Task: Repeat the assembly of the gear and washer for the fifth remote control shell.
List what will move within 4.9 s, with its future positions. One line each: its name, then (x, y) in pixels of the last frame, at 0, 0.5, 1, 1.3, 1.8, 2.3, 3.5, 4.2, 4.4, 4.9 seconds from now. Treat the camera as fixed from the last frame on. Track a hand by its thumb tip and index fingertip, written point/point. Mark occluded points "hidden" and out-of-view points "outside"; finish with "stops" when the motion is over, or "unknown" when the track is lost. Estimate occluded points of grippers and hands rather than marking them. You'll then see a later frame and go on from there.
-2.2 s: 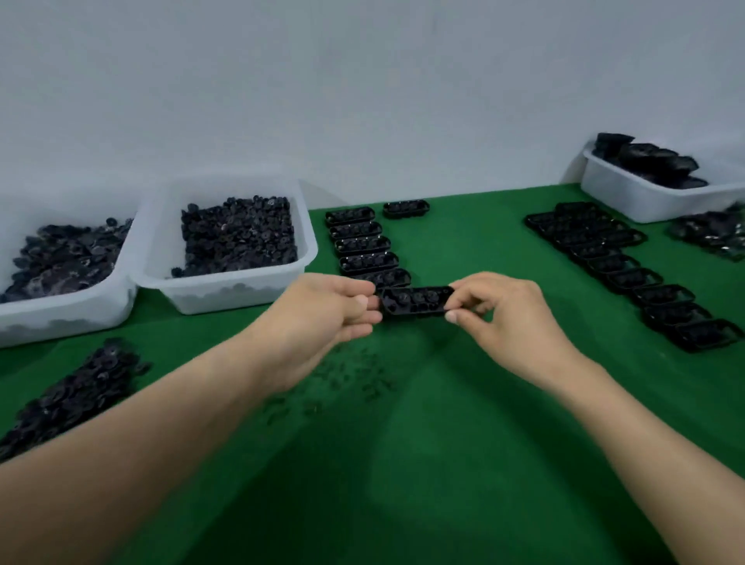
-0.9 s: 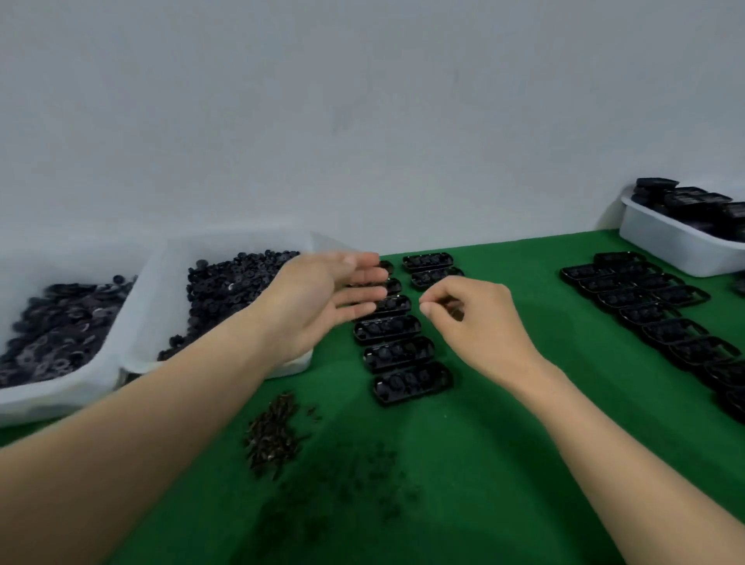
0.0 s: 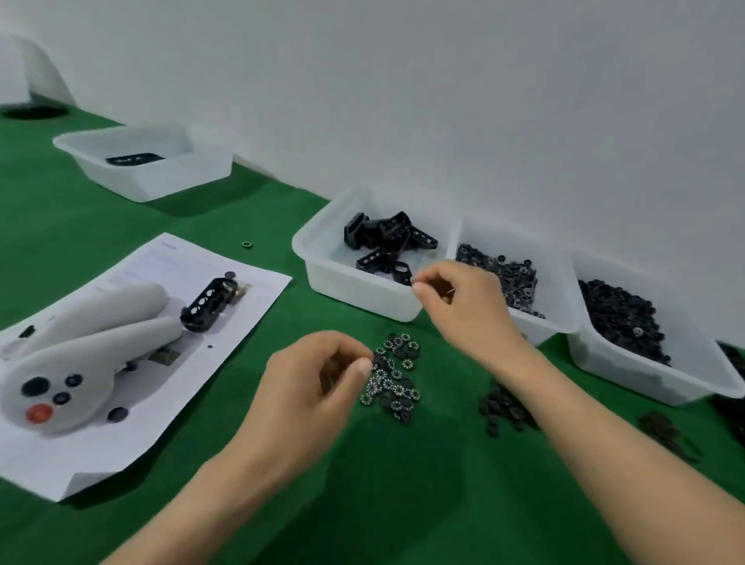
black remote control shell: hidden hidden hidden hidden hidden (315, 396) (400, 515) (411, 508) (414, 509) (400, 485)
black remote control shell: hidden hidden hidden hidden hidden hidden (278, 398) (254, 391) stops
black remote control shell: hidden hidden hidden hidden hidden (213, 555) (233, 528) (249, 478) stops
left hand: (369, 362)/(376, 369) (370, 211)/(370, 221) (392, 230)/(381, 238) (369, 215)/(373, 223) (374, 239)/(386, 220) (268, 407)/(289, 334) (284, 375)/(297, 367) (398, 527)/(404, 460) (409, 530)/(410, 466) (391, 523)/(378, 456)
right hand: (413, 284)/(406, 287) (367, 237)/(396, 209) (384, 253)/(381, 224) (400, 232)/(389, 219) (391, 194)/(383, 161) (300, 420)/(307, 348) (232, 528)/(257, 507) (431, 541)/(426, 486) (428, 431)/(425, 426) (400, 473)/(385, 454)

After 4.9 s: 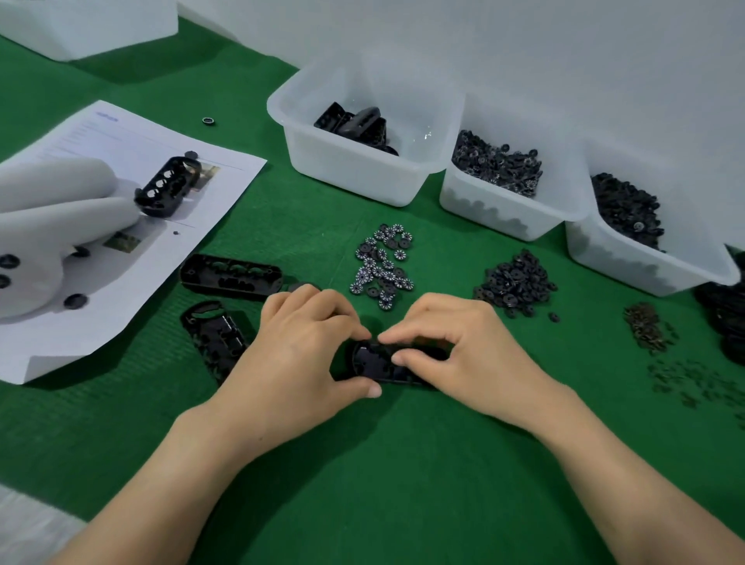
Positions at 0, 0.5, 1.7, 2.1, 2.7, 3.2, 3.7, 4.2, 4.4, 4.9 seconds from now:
black remote control shell: (393, 363) (392, 364) (412, 370) stops
small black numbered gear: hidden hidden hidden hidden hidden hidden (399, 323) (405, 324) (413, 324) (421, 338)
left hand: (384, 397)/(369, 341) (388, 395)/(376, 343) (411, 386)/(387, 311) (415, 387)/(403, 323) (408, 396)/(390, 342) stops
right hand: (392, 355)/(377, 338) (390, 357)/(374, 351) (424, 342)/(423, 332) (420, 352)/(412, 341) (403, 312)/(402, 308) (365, 302)/(384, 298) (401, 330)/(402, 317) (404, 334)/(392, 315) (409, 333)/(402, 320) (426, 335)/(422, 331)

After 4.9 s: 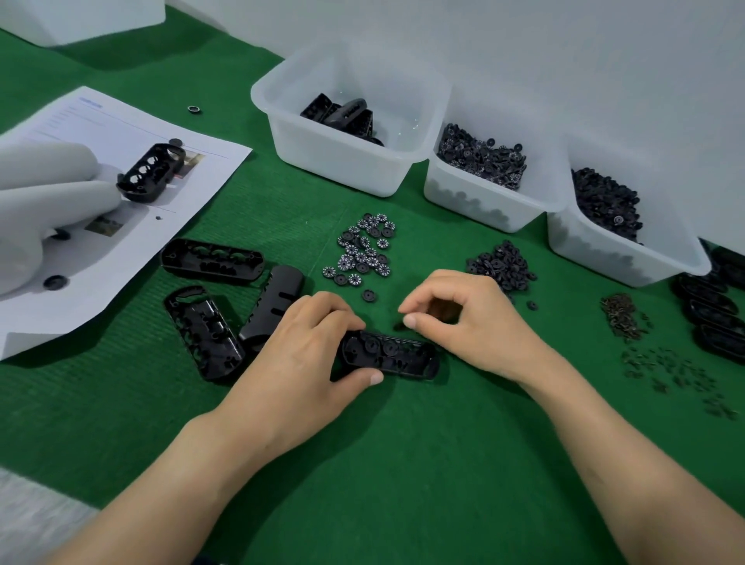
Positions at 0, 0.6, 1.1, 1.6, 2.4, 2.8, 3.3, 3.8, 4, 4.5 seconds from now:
black remote control shell: (389, 354) (390, 358) (389, 358) (390, 359) (391, 358) (448, 369) (513, 371) (507, 369) (503, 369) (488, 366)
small black numbered gear: (400, 323) (409, 331) (426, 333) (409, 354) hidden hidden hidden hidden hidden hidden
small black washer: hidden (533, 306) (533, 306) (533, 306) (533, 306) (533, 306) (533, 313) (534, 320) (516, 344) hidden
left hand: (388, 375)/(367, 324) (383, 382)/(365, 334) (385, 382)/(368, 330) (382, 383)/(364, 336) (389, 380)/(368, 333) (451, 384)/(441, 327) (514, 388)/(496, 324) (504, 385)/(490, 336) (499, 384)/(489, 333) (493, 385)/(485, 342)
right hand: (405, 320)/(401, 316) (409, 336)/(404, 330) (424, 343)/(418, 327) (410, 360)/(403, 350) (428, 343)/(412, 341) (502, 347)/(494, 340) (527, 309)/(524, 304) (528, 323)/(527, 318) (514, 349)/(512, 342) (489, 366)/(483, 357)

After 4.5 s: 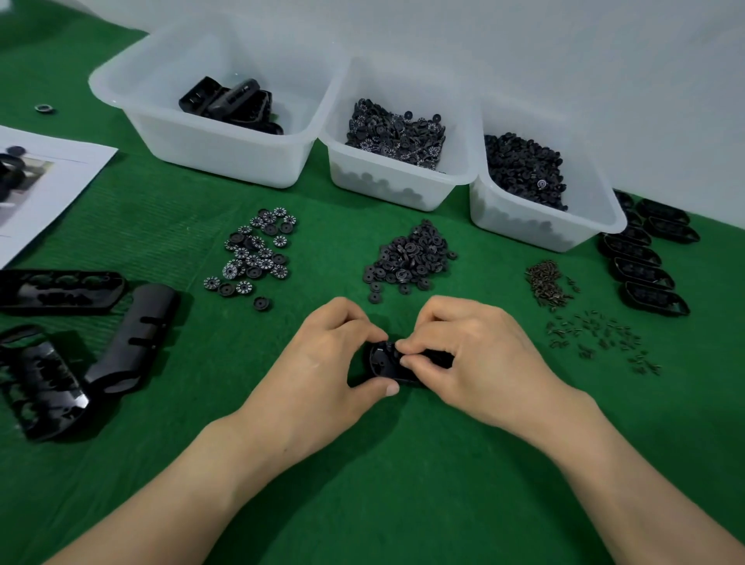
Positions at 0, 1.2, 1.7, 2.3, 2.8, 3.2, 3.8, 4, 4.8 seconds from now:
black remote control shell: (398, 363) (408, 367) (414, 368) (416, 368) (414, 368) (413, 367) (428, 370) (471, 389) (651, 422)
small black washer: hidden hidden hidden (382, 300) (436, 358) hidden hidden hidden hidden
left hand: (403, 384)/(395, 337) (405, 383)/(396, 336) (404, 383)/(394, 337) (404, 382)/(393, 332) (404, 385)/(395, 338) (405, 384)/(394, 339) (412, 386)/(405, 334) (460, 404)/(453, 350) (655, 445)/(618, 395)
right hand: (400, 362)/(393, 354) (422, 358)/(412, 349) (411, 322)/(396, 300) (382, 303)/(373, 284) (440, 364)/(428, 349) (437, 368)/(430, 355) (479, 369)/(456, 358) (534, 405)/(524, 395) (646, 369)/(641, 366)

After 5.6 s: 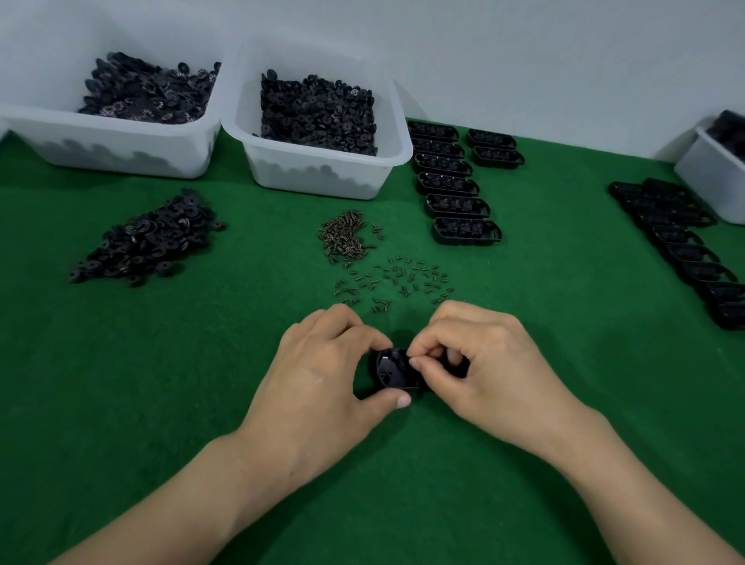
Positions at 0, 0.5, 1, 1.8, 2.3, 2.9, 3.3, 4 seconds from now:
black remote control shell: (405, 369) (405, 369) (417, 368) (425, 371) (421, 372) stops
right hand: (415, 363)/(412, 365) (415, 358)/(412, 363) (428, 351)/(421, 348) (437, 305)/(430, 305) (445, 358)/(451, 362) (433, 366)/(432, 365) stops

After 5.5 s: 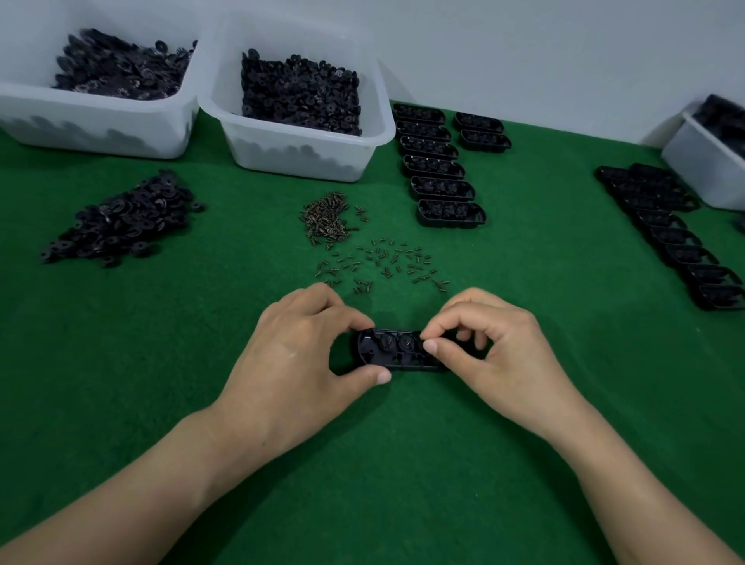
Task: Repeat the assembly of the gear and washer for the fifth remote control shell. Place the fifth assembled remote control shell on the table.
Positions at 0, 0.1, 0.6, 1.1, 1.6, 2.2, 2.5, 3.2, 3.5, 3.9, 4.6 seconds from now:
black remote control shell: (403, 350) (403, 350) (409, 350) (467, 257) (505, 152) (500, 150) (522, 131) hidden hidden hidden hidden
left hand: (395, 371)/(377, 327) (395, 373)/(377, 325) (397, 372)/(375, 324) (420, 274)/(422, 221) (490, 71)/(477, 139) (477, 73)/(475, 121) (374, 141)/(404, 151) outside unknown
right hand: (424, 345)/(422, 345) (427, 344)/(426, 345) (444, 358)/(449, 351) (479, 291)/(486, 289) (515, 171)/(518, 174) (522, 164)/(516, 158) (435, 195)/(433, 195) outside outside outside outside

